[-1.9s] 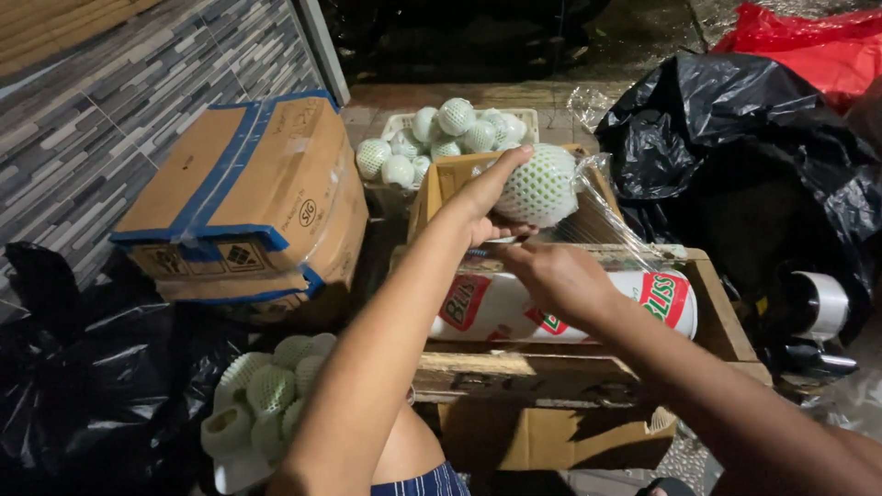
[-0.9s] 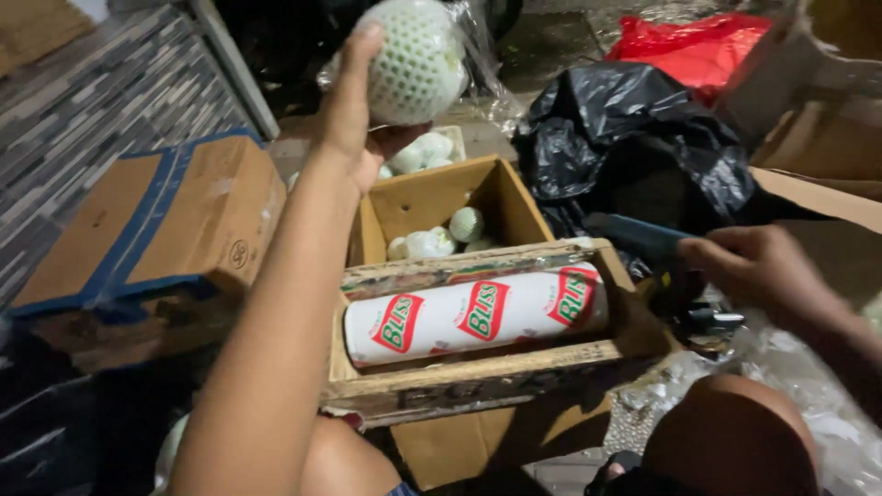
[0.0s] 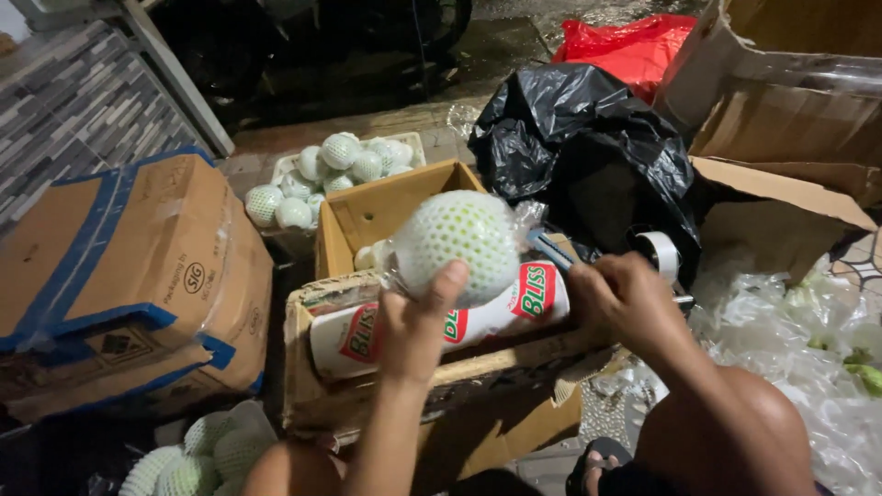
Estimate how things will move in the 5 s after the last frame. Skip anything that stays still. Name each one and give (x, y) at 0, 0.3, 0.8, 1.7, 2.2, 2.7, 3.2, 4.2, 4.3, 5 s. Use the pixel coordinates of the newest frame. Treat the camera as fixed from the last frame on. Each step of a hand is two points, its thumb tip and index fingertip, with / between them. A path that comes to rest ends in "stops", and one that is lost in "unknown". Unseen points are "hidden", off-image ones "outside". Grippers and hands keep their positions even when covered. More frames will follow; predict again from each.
guava in white foam net and cling film: (458, 248) (523, 278) (535, 298) (544, 375) (542, 384) (553, 360) (558, 365) (548, 368) (557, 370) (555, 388)
blue utility knife: (555, 255) (568, 274) stops
left hand: (478, 263)/(442, 245) (532, 340)/(469, 264) (553, 355)/(487, 262) (502, 412)/(548, 309) (579, 327)/(585, 320) (478, 355)/(469, 365) (465, 289)/(467, 297) (468, 293)/(470, 296) (490, 307)/(490, 307) (507, 359)/(512, 353)
right hand: (575, 274)/(585, 294) (560, 301)/(495, 289) (530, 349)/(560, 279) (611, 296)/(560, 294) (579, 344)/(526, 337) (586, 381)/(550, 301) (586, 398)/(554, 304) (568, 401)/(551, 312) (584, 398)/(558, 313) (591, 401)/(544, 327)

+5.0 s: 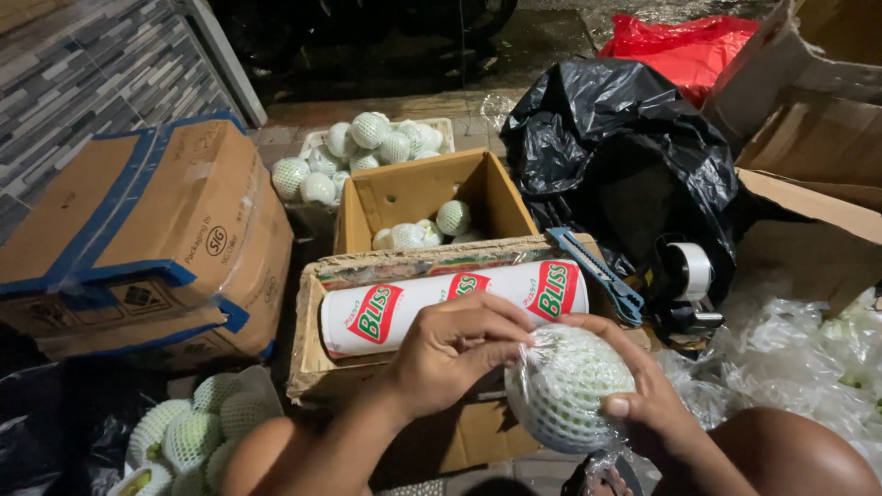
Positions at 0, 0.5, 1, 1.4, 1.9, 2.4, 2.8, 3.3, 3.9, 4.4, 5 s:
guava in white foam net and cling film: (569, 387) (572, 382) (569, 396) (592, 398) (587, 395) (593, 401) (592, 408) (554, 404) (538, 356) (538, 393) (533, 403)
left hand: (523, 351)/(529, 346) (462, 341)/(521, 296) (486, 320)/(506, 310) (506, 341)/(552, 337) (526, 350)/(569, 348) (520, 334)/(535, 323) (538, 367)/(545, 360) (508, 321)/(512, 321) (470, 329)/(480, 329) (478, 324)/(495, 319) (501, 343)/(518, 345)
right hand: (606, 405)/(563, 324) (611, 405)/(573, 323) (613, 407)/(553, 331) (652, 376)/(564, 333) (636, 402)/(580, 386) (659, 377)/(564, 333) (654, 382)/(557, 336) (664, 360)/(562, 335) (512, 427)/(571, 314) (563, 351)/(522, 327) (540, 317)/(496, 321)

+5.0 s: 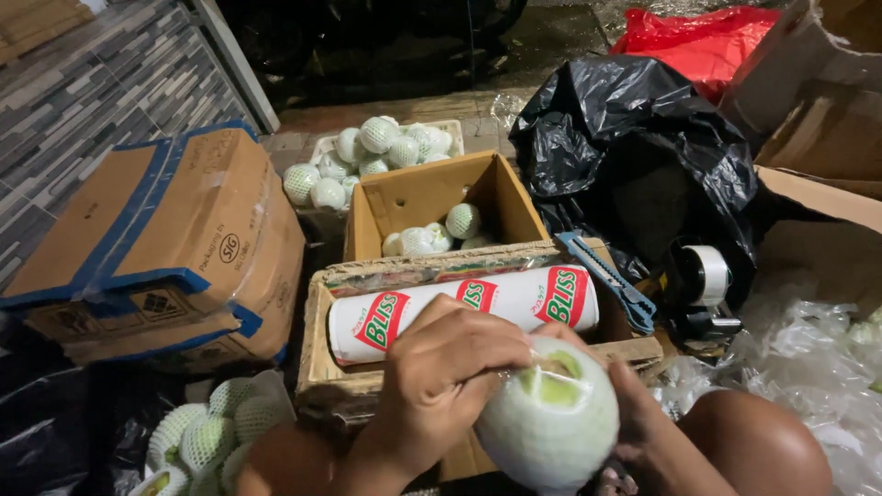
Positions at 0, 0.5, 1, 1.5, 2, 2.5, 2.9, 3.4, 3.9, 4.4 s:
guava in white foam net and cling film: (549, 412) (550, 411) (530, 395) (572, 389) (659, 407) (718, 489) (709, 229) (649, 214) (656, 214) (666, 217)
left hand: (515, 353)/(532, 356) (495, 349)/(516, 351) (474, 353)/(496, 352) (528, 375)/(522, 347) (615, 377)/(614, 365) (674, 473)/(690, 433) (720, 231)/(648, 213) (671, 222)/(602, 217) (690, 223)/(613, 218) (692, 222)/(615, 214)
right hand: (554, 322)/(509, 325) (562, 371)/(522, 345) (583, 415)/(535, 339) (595, 467)/(615, 336) (674, 492)/(722, 370) (719, 431)/(648, 393) (716, 291)/(703, 316) (685, 281)/(683, 314) (693, 339)/(691, 358) (696, 371)/(685, 375)

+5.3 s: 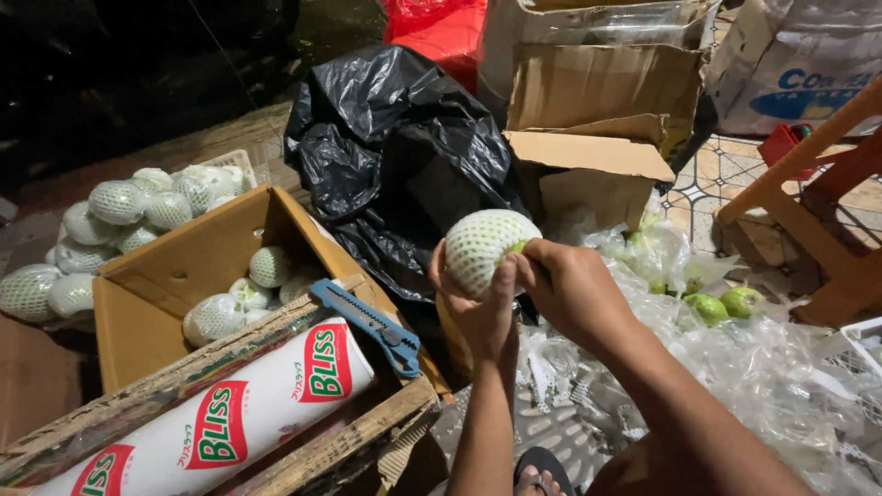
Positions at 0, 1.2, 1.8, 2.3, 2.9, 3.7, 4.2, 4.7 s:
guava in white foam net and cling film: (492, 254) (506, 261) (503, 262) (502, 274) (541, 288) (475, 299) (468, 293) (465, 304)
left hand: (514, 257)/(441, 241) (499, 259)/(455, 243) (495, 268)/(451, 247) (558, 289)/(463, 260) (511, 300)/(503, 269) (435, 336)/(438, 316) (388, 317)/(389, 314) (406, 307)/(397, 306)
right hand: (512, 261)/(523, 277) (572, 267)/(559, 261) (545, 306)/(544, 257) (578, 223)/(536, 254) (588, 254)/(508, 237) (523, 262)/(456, 253) (522, 251)/(460, 223) (504, 276)/(455, 223)

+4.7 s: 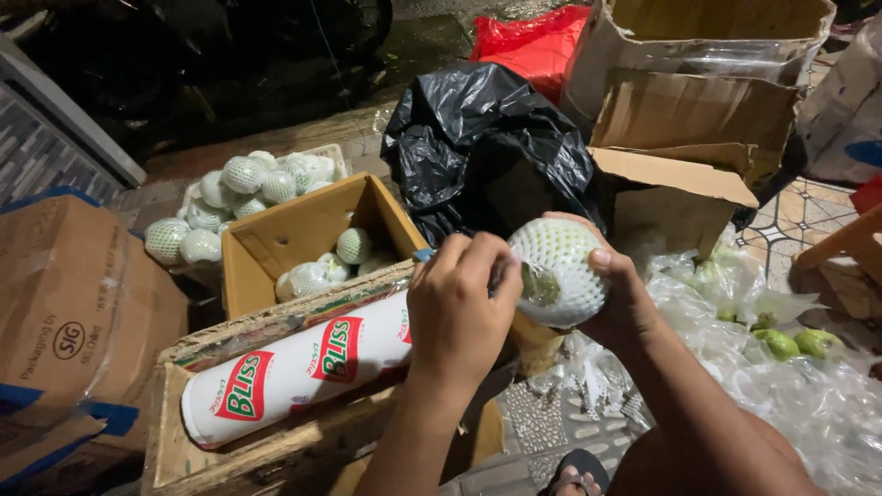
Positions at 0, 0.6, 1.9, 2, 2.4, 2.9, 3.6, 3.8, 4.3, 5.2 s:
guava in white foam net and cling film: (557, 271) (558, 255) (547, 263) (543, 265) (530, 264) (533, 271) (550, 270) (553, 271) (536, 276) (534, 302)
left hand: (510, 264)/(505, 261) (494, 230)/(491, 226) (497, 294)/(498, 283) (500, 280)/(497, 277) (438, 232)/(442, 229) (494, 287)/(507, 248) (463, 247)/(468, 238) (489, 292)/(499, 260) (470, 253)/(478, 241) (476, 264)/(486, 249)
right hand: (594, 252)/(548, 208) (594, 236)/(563, 203) (584, 245)/(553, 213) (578, 247)/(550, 214) (564, 240)/(538, 211) (568, 253)/(542, 219) (580, 265)/(571, 212) (579, 272)/(569, 214) (590, 277)/(590, 198) (591, 257)/(531, 254)

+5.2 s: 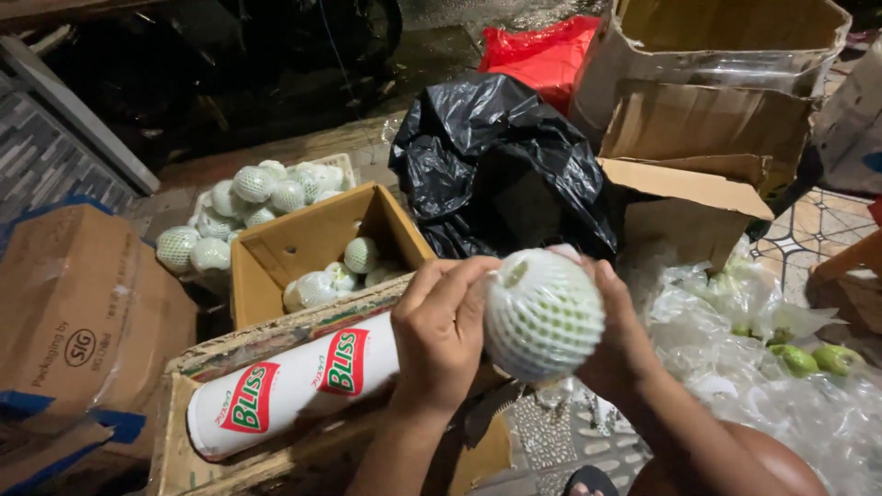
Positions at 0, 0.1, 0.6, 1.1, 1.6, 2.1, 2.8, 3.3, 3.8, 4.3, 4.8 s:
guava in white foam net and cling film: (543, 314) (552, 318) (560, 328) (556, 324) (551, 331) (543, 340) (546, 303) (614, 295) (515, 232) (531, 232) (529, 231)
left hand: (484, 276)/(493, 261) (493, 282)/(503, 265) (512, 279)/(514, 265) (520, 291)/(526, 269) (503, 297)/(503, 278) (505, 308)/(496, 295) (495, 302)/(509, 281) (583, 280)/(597, 262) (505, 237)/(493, 245) (543, 246)/(503, 241) (544, 241)/(498, 238)
right hand: (601, 268)/(540, 264) (599, 265)/(508, 296) (591, 260)/(507, 298) (581, 268)/(526, 276) (581, 272)/(506, 310) (603, 295)/(513, 306) (556, 359)/(578, 258) (652, 354)/(659, 232) (578, 270)/(580, 307) (572, 281)/(571, 301) (582, 341)/(584, 357)

